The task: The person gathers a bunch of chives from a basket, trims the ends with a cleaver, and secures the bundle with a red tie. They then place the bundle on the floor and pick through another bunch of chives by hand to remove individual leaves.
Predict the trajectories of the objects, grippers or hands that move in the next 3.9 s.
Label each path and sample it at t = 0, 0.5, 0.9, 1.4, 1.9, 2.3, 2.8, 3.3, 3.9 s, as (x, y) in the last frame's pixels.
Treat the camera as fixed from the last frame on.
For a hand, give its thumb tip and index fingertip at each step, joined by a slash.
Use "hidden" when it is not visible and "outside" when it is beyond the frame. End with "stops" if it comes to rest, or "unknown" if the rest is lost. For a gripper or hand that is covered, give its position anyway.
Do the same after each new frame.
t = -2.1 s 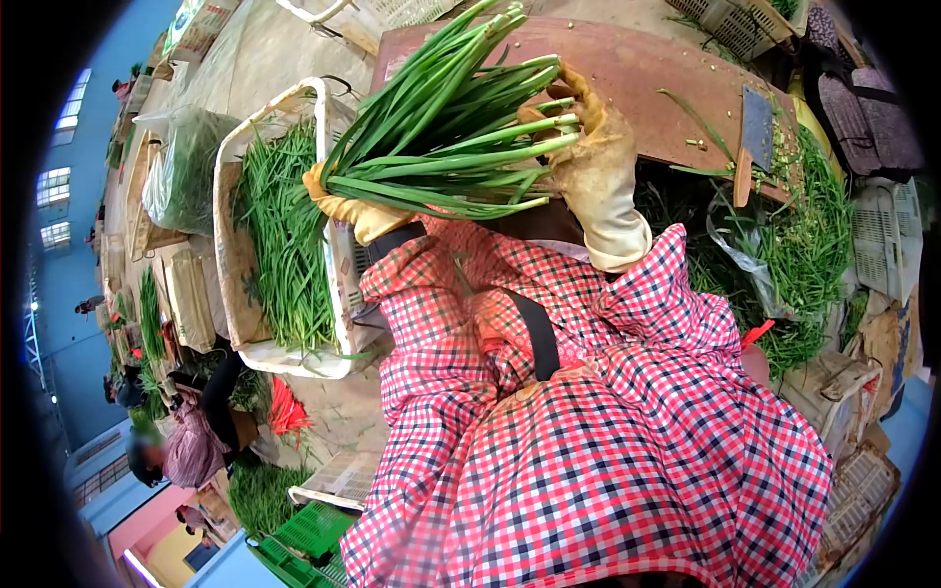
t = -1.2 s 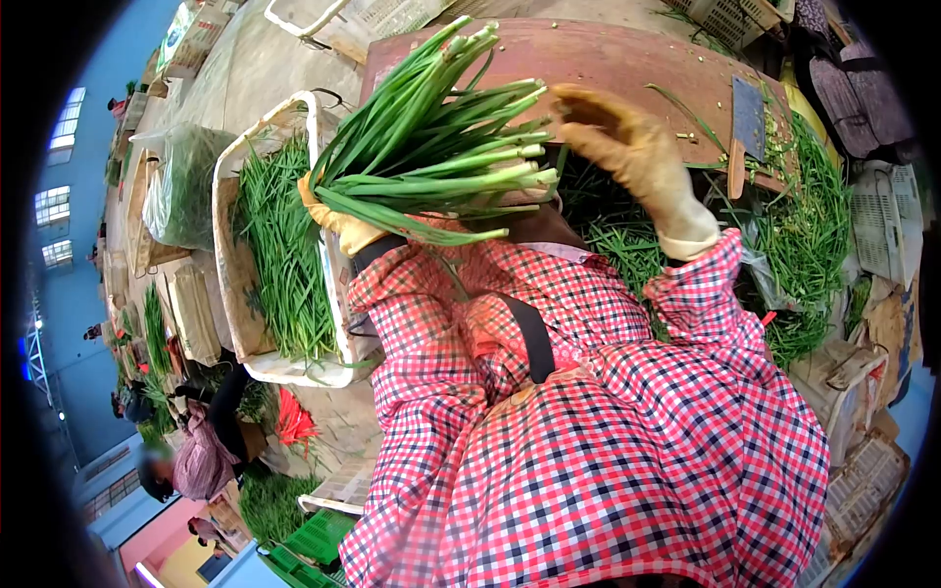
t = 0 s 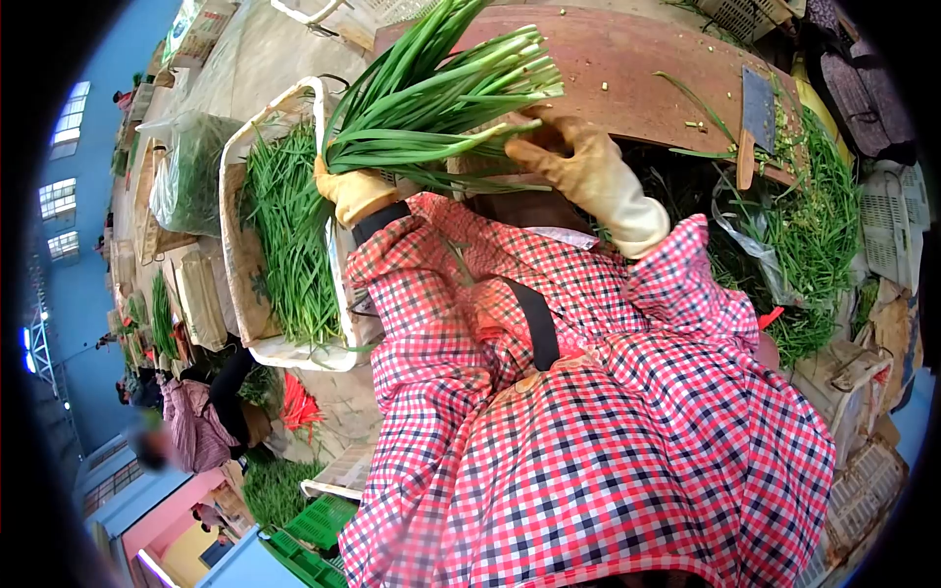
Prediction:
bunch of trimmed green chives: (412, 110) (406, 122) (396, 176) (410, 258) (428, 217) (442, 214) (419, 208) (444, 191) (455, 200)
left hand: (325, 143)/(332, 136) (301, 149)/(312, 129) (247, 178)/(271, 181) (216, 288)/(243, 284) (229, 195)/(253, 203) (247, 156)/(271, 164) (238, 151)/(255, 155) (255, 138)/(275, 138) (262, 144)/(278, 144)
right hand: (515, 149)/(528, 115) (618, 167)/(617, 148) (657, 98)/(659, 83) (611, 203)/(616, 199) (823, 330)/(823, 329) (779, 319)/(781, 313) (771, 294)/(773, 294) (770, 287)/(772, 292) (785, 300)/(783, 297)

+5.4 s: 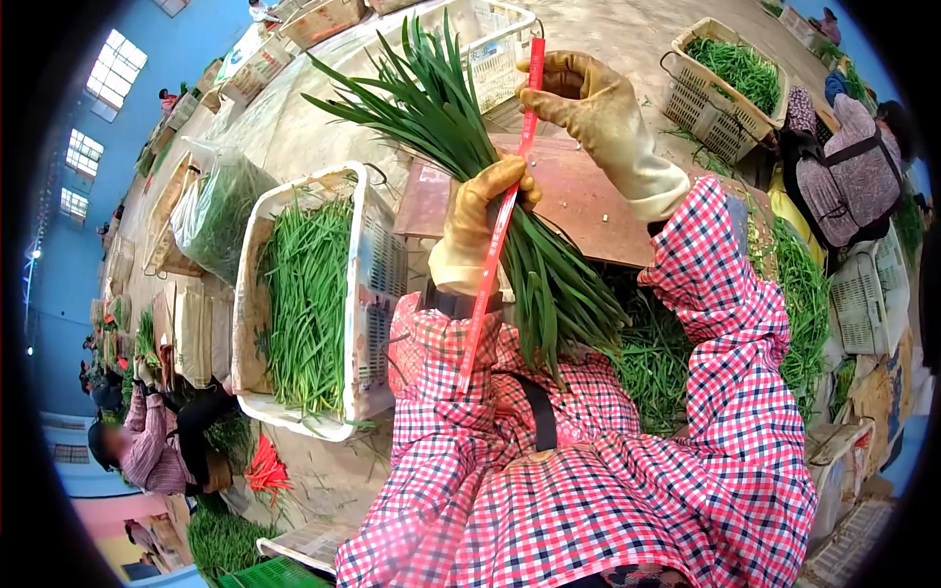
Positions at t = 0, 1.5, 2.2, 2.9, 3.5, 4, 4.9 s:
bunch of trimmed green chives: (478, 169) (420, 223) (405, 298) (381, 300) (414, 289) (506, 206) (657, 116)
red tie strip: (507, 206) (559, 168) (584, 199) (584, 199) (584, 199) (584, 199) (573, 186)
left hand: (509, 161)/(525, 175) (320, 174)/(331, 180) (264, 283)/(293, 283) (269, 242)/(282, 238) (302, 244)/(314, 230) (384, 133)/(414, 111) (590, 207)/(575, 218)
right hand: (523, 94)/(527, 68) (580, 228)/(582, 214) (494, 242)/(466, 282) (458, 369)/(442, 333) (480, 372)/(466, 329) (585, 301)/(577, 290) (660, 157)/(653, 160)

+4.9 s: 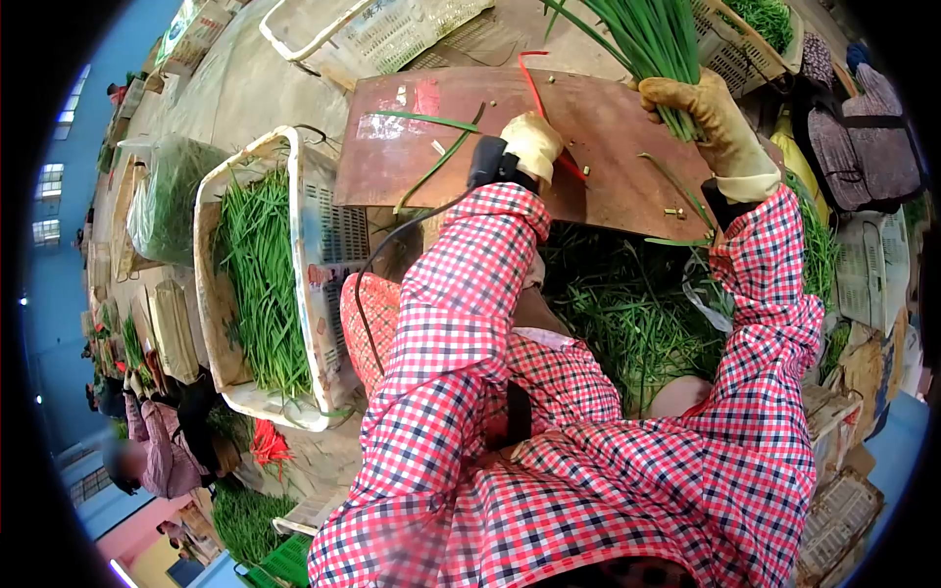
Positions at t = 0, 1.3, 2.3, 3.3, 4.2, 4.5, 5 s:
bunch of trimmed green chives: (650, 29) (554, 62) (446, 62) (442, 132) (451, 144) stops
red tie strip: (541, 110) (352, 170) (516, 155) (520, 120) stops
left hand: (564, 134)/(546, 146) (365, 168)/(384, 159) (523, 161)/(535, 173) (478, 153)/(498, 178) (512, 162)/(522, 121) stops
right hand: (655, 83)/(644, 85) (704, 139)/(684, 101) (565, 130)/(554, 89) (557, 154)/(554, 131) (609, 162)/(608, 132) (605, 124)/(606, 106) (589, 122)/(594, 121)

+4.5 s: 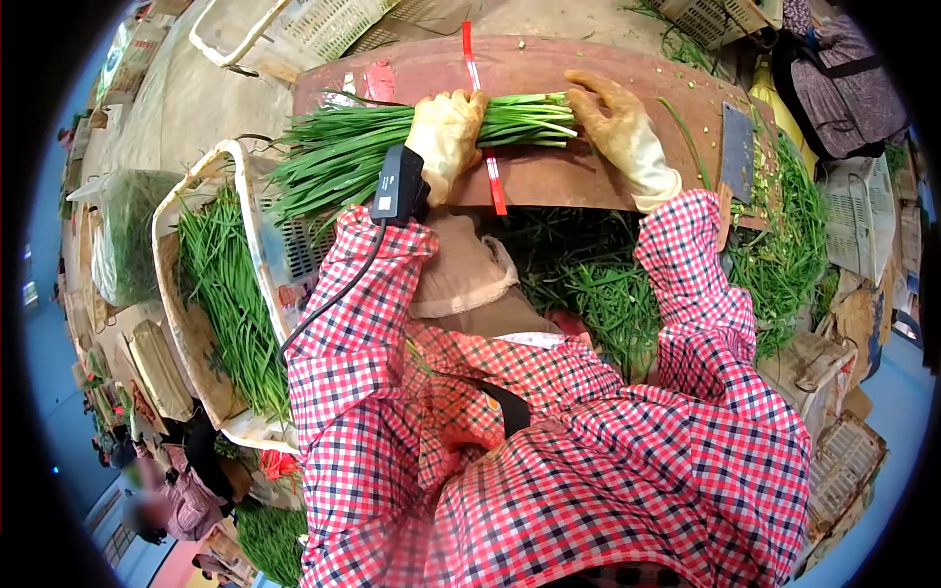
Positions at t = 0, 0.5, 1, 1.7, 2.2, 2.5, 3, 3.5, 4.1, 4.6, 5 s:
bunch of trimmed green chives: (400, 132) (403, 133) (402, 137) (387, 133) (386, 125) (425, 118) (271, 289) stops
bunch of untrimmed green chives: hidden hidden hidden hidden hidden hidden hidden (313, 357) (317, 362) (323, 380) (307, 395)
left hand: (470, 150)/(476, 100) (474, 150)/(480, 102) (475, 148)/(481, 108) (483, 141)/(490, 110) (484, 120)/(480, 91) (369, 234)/(357, 205) (283, 458)/(277, 448) (310, 466)/(303, 460) (312, 470)/(305, 465) (311, 476)/(305, 472) (288, 462)/(281, 457)
right hand: (573, 99)/(573, 77) (552, 94)/(558, 91) (546, 102)/(547, 97) (535, 160)/(521, 93) (549, 150)/(521, 95) (572, 146)/(542, 89) (262, 383)/(244, 382) (347, 390)/(325, 395) (343, 397)/(332, 393) (324, 401)/(322, 389) (316, 413)/(304, 400)

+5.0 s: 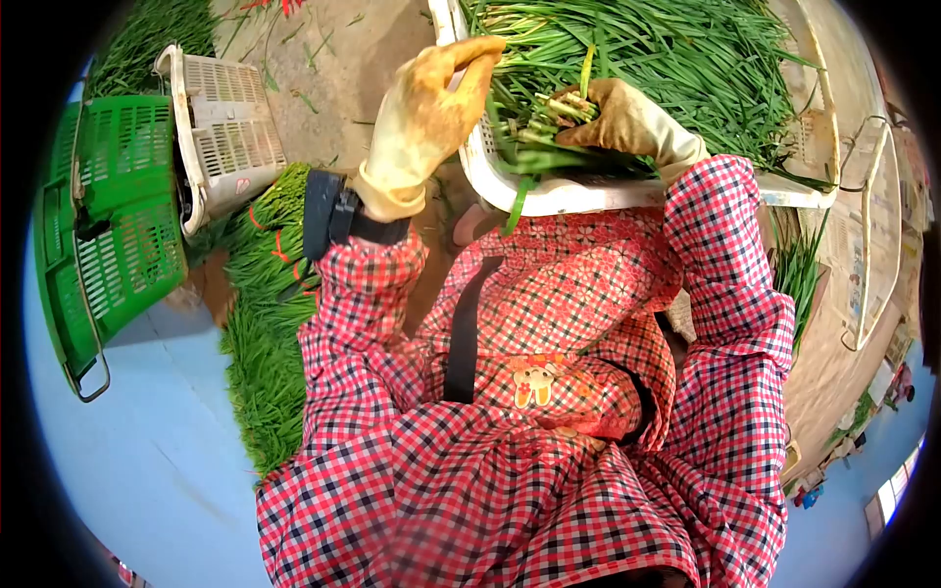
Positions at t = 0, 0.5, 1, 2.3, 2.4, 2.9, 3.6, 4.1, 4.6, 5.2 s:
bunch of untrimmed green chives: (595, 135) (580, 155) (575, 159) (678, 133) (674, 136) (646, 134) (656, 145) (758, 161) (846, 201) (694, 253)
left hand: (492, 67)/(497, 47) (523, 50)/(523, 38) (518, 57)/(518, 45) (601, 102)/(595, 101) (607, 98)/(604, 98) (650, 102)/(638, 90) (632, 80)/(630, 62) (589, 146)/(592, 101) (614, 121)/(603, 106) (699, 268)/(702, 263)
right hand: (561, 140)/(562, 107) (547, 179)/(524, 149) (548, 164)/(536, 136) (659, 97)/(657, 75) (653, 98)/(646, 72) (625, 124)/(621, 85) (657, 120)/(659, 94) (754, 134)/(761, 109) (885, 196)/(879, 193) (578, 347)/(576, 334)

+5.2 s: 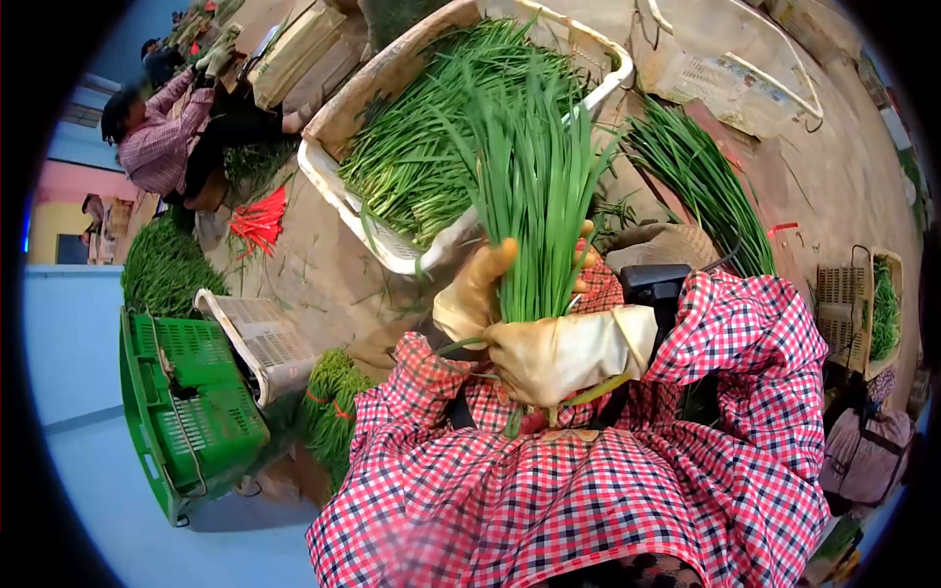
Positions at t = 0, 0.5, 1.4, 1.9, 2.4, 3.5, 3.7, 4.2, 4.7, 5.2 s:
bunch of untrimmed green chives: (537, 220) (659, 121) (843, 261) (843, 264) (833, 232) (845, 295) (856, 313) (871, 316) (840, 222) (815, 168)
left hand: (505, 237)/(570, 217) (666, 154)/(675, 150) (807, 314)/(811, 296) (804, 285)/(815, 285) (785, 237)/(792, 242) (848, 271)/(845, 242) (856, 268)/(851, 243) (890, 327)/(904, 294) (880, 199)/(872, 196) (844, 87)/(837, 98)
right hand: (507, 365)/(490, 356) (608, 369)/(599, 362) (845, 261)/(841, 246) (822, 275)/(838, 256) (848, 253)/(859, 231) (859, 278)/(853, 282) (860, 287)/(860, 291) (903, 280)/(908, 275) (778, 310)/(815, 302) (780, 350)/(782, 342)

